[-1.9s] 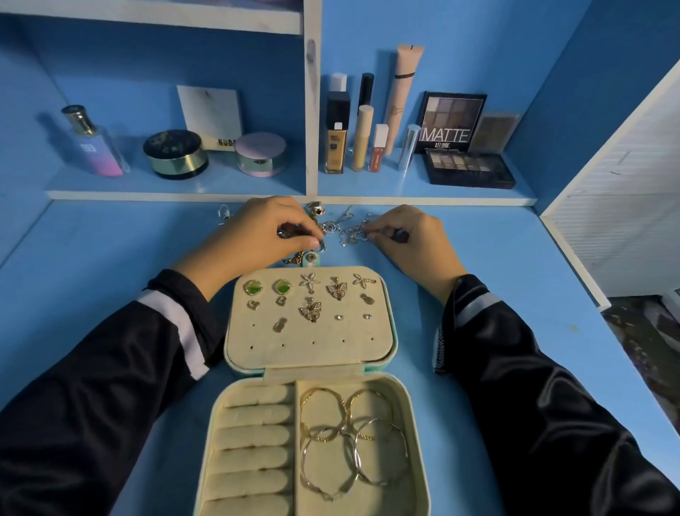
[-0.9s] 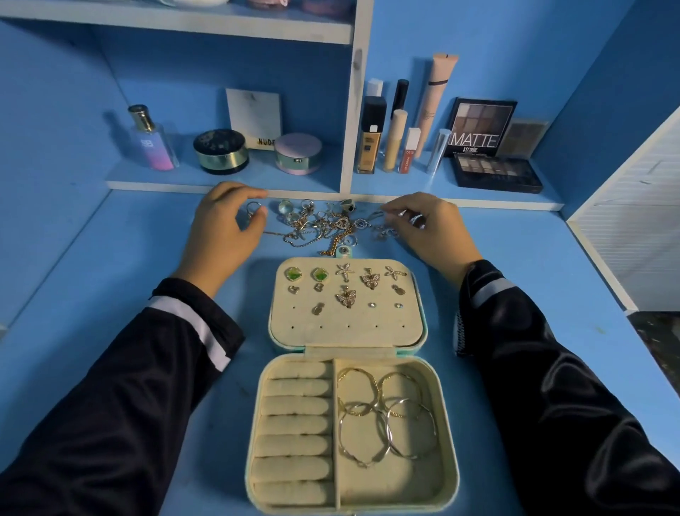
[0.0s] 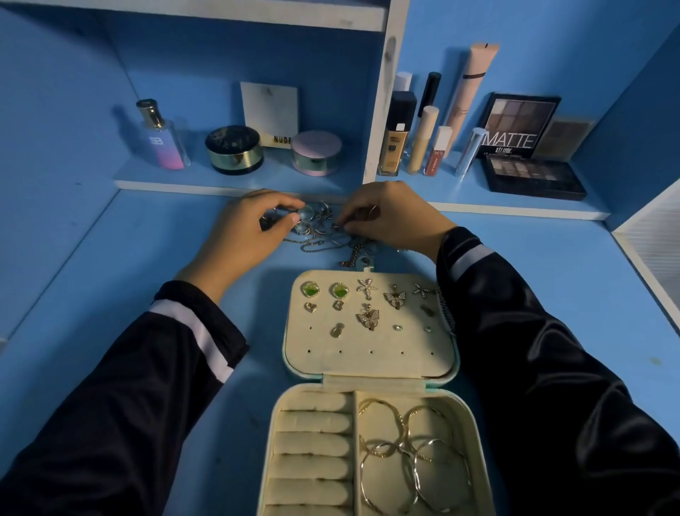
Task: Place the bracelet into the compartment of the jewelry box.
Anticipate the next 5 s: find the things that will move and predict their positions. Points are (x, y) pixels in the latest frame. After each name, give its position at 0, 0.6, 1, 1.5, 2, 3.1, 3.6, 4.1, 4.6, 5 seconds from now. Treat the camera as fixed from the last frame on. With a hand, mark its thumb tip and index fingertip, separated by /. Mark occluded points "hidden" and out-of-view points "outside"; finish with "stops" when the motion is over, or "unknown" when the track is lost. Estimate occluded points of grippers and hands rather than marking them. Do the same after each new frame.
small silver open hoop: hidden hidden hidden (332, 225) (332, 216) (398, 495) outside outside stops
small silver open hoop: hidden hidden (371, 207) (393, 213) (410, 214) (441, 336) (440, 404) (441, 495) outside outside
left hand: (294, 215)/(300, 203) (316, 222)/(321, 214) (329, 229)/(332, 224) (333, 228)/(332, 228) (322, 208)/(321, 209) (412, 471)/(412, 459) outside/(412, 513) (374, 406)/(385, 380) (358, 379)/(358, 330) (353, 367)/(360, 332)
right hand: (349, 226)/(338, 222) (349, 221)/(344, 222) (380, 207)/(376, 205) (406, 211)/(404, 210) (425, 213)/(423, 209) (462, 334)/(459, 333) (462, 397)/(458, 395) (454, 479)/(442, 470) (437, 502)/(419, 495) (439, 484)/(423, 465)

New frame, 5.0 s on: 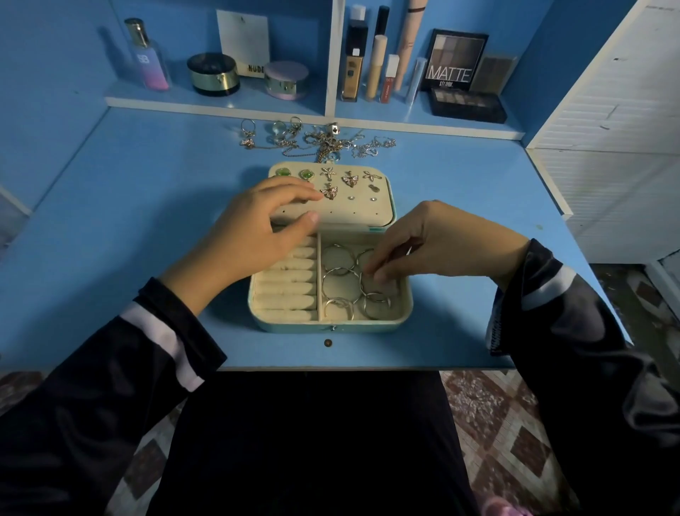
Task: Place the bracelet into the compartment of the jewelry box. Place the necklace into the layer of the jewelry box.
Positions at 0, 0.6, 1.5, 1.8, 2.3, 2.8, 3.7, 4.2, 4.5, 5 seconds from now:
cream earring panel of the jewelry box: (333, 196) (333, 196) (330, 196) (330, 190) (332, 178) (335, 189) (331, 261) stops
left hand: (315, 213)/(321, 194) (288, 169)/(296, 150) (278, 169)/(290, 157) (277, 160)/(290, 147) (268, 131)/(282, 112) (258, 136)/(288, 121) (265, 284)/(266, 221) (263, 267)/(274, 210) (275, 202)/(286, 167) (298, 142)/(310, 141)
right hand: (375, 278)/(364, 269) (383, 171)/(383, 153) (377, 176)/(370, 169) (381, 166)/(372, 156) (395, 148)/(390, 126) (415, 145)/(400, 154) (392, 288)/(393, 230) (399, 268)/(391, 227) (407, 205)/(397, 201) (386, 151)/(382, 147)

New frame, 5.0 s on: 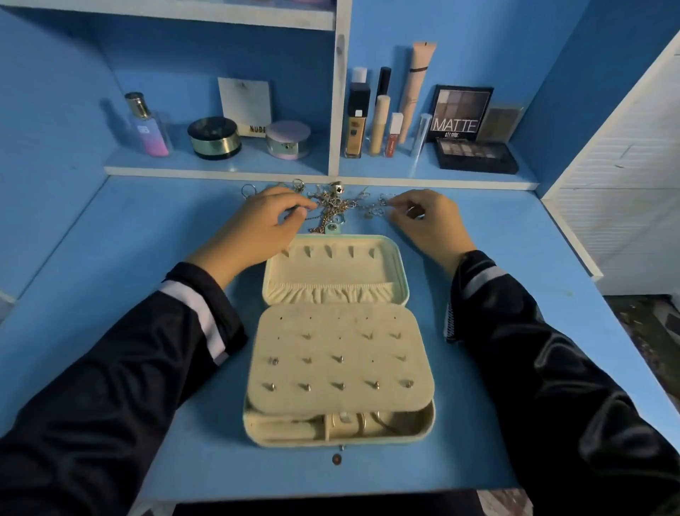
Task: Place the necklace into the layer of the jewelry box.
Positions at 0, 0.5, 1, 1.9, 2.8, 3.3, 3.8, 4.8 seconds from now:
gold chain necklace: (325, 217) (325, 217) (325, 217) (325, 217) (339, 194) (345, 172) (345, 164) (343, 164)
left hand: (300, 208)/(313, 205) (329, 202)/(337, 194) (327, 203)/(333, 195) (318, 199)/(329, 194) (331, 180)/(336, 174) (348, 181)/(353, 175) (331, 157)/(337, 152) (292, 151)/(297, 152)
right hand: (394, 212)/(389, 208) (385, 201)/(380, 199) (380, 210)/(376, 206) (373, 194)/(363, 193) (365, 170)/(362, 172) (357, 146)/(356, 150) (365, 140)/(363, 140) (367, 174)/(365, 175)

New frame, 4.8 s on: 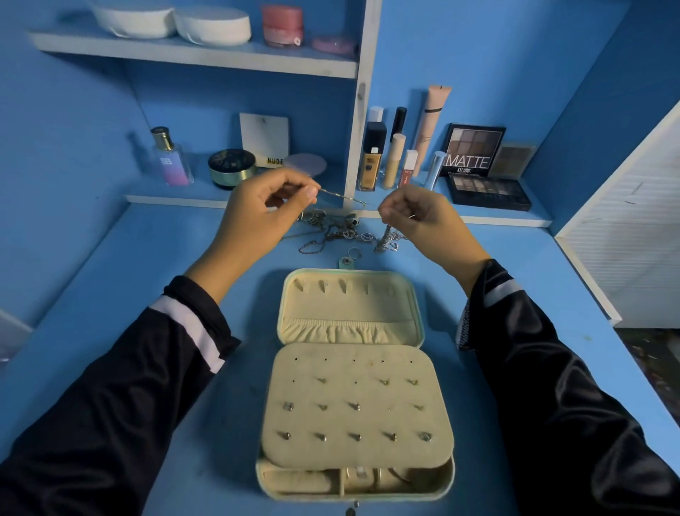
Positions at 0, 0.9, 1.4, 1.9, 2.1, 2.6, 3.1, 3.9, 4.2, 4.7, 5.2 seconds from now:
gold chain necklace: (361, 203) (372, 249) (391, 295) (401, 310) (400, 296) (397, 288) (398, 287) (395, 293) stops
left hand: (312, 189)/(317, 190) (329, 242)/(339, 241) (378, 288)/(381, 278) (363, 295)/(366, 289) (365, 286)/(370, 283) (373, 277)/(377, 276) (376, 276)/(382, 274) (383, 279)/(386, 275) (382, 278)/(383, 276) (377, 276)/(381, 276) (378, 280)/(377, 279)
right hand: (383, 212)/(382, 213) (375, 204)/(372, 205) (395, 243)/(390, 239) (413, 288)/(411, 292) (416, 282)/(414, 287) (409, 279)/(413, 284) (413, 284)/(417, 287) (406, 285)/(398, 283) (411, 285)/(397, 283) stops

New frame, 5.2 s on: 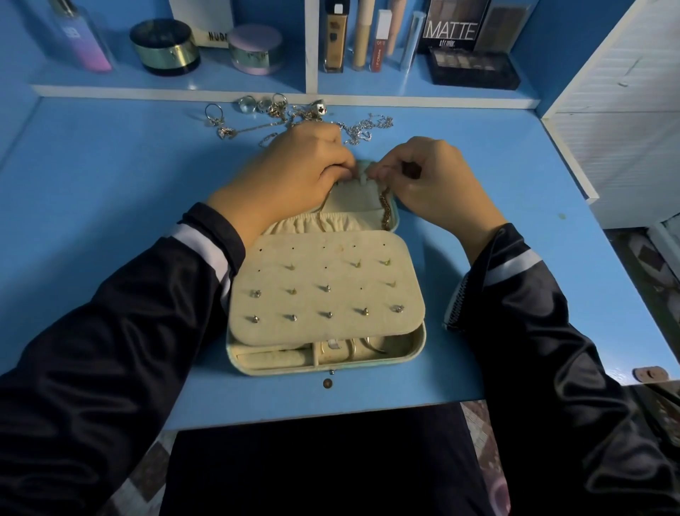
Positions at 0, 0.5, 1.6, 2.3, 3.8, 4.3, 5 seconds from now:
gold chain necklace: (365, 177) (363, 185) (359, 189) (356, 194) (355, 198) stops
left hand: (349, 168)/(349, 170) (334, 187)/(349, 176) (332, 226)/(339, 219) (328, 226)/(335, 217) (338, 197)/(339, 190) (346, 202)/(349, 199) (348, 207)/(348, 210)
right hand: (388, 171)/(373, 176) (384, 186)/(378, 184) (387, 210)/(378, 218) (364, 190)/(369, 190) (367, 205)/(362, 199) (370, 205)/(364, 203) (374, 201)/(362, 202)

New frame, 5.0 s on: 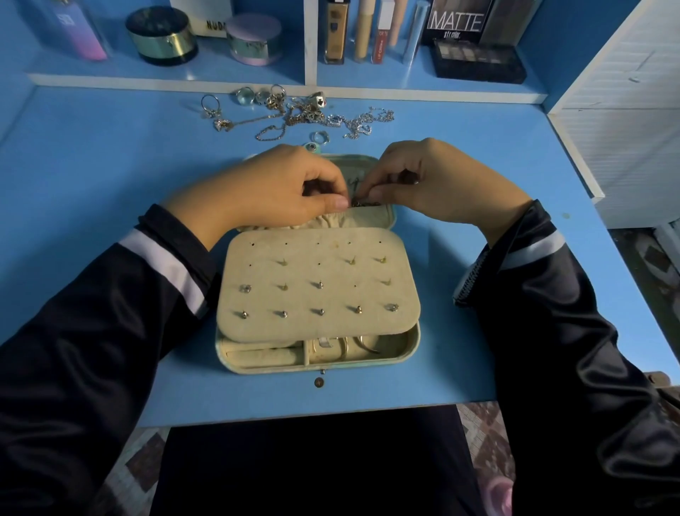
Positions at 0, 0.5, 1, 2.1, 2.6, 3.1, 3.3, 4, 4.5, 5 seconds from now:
silver heart-link chain: (368, 121) (368, 121) (368, 121) (368, 121) (368, 121) (368, 121) (368, 121) (368, 121) (359, 123) (370, 97)
left hand: (344, 203)/(345, 205) (342, 199)/(343, 201) (348, 203)/(351, 201) (348, 206)/(350, 207) (350, 204)/(349, 207) (349, 204)/(349, 207) (350, 205)/(350, 206) (344, 127)/(350, 122) (339, 131)/(345, 119) (357, 104)/(357, 92)
right hand: (371, 196)/(359, 197) (375, 194)/(362, 193) (376, 196)/(365, 201) (376, 195)/(366, 202) (377, 196)/(368, 203) (382, 194)/(371, 202) (382, 194)/(370, 201) (379, 132)/(379, 128) (372, 123)/(365, 122) (384, 71)/(378, 80)

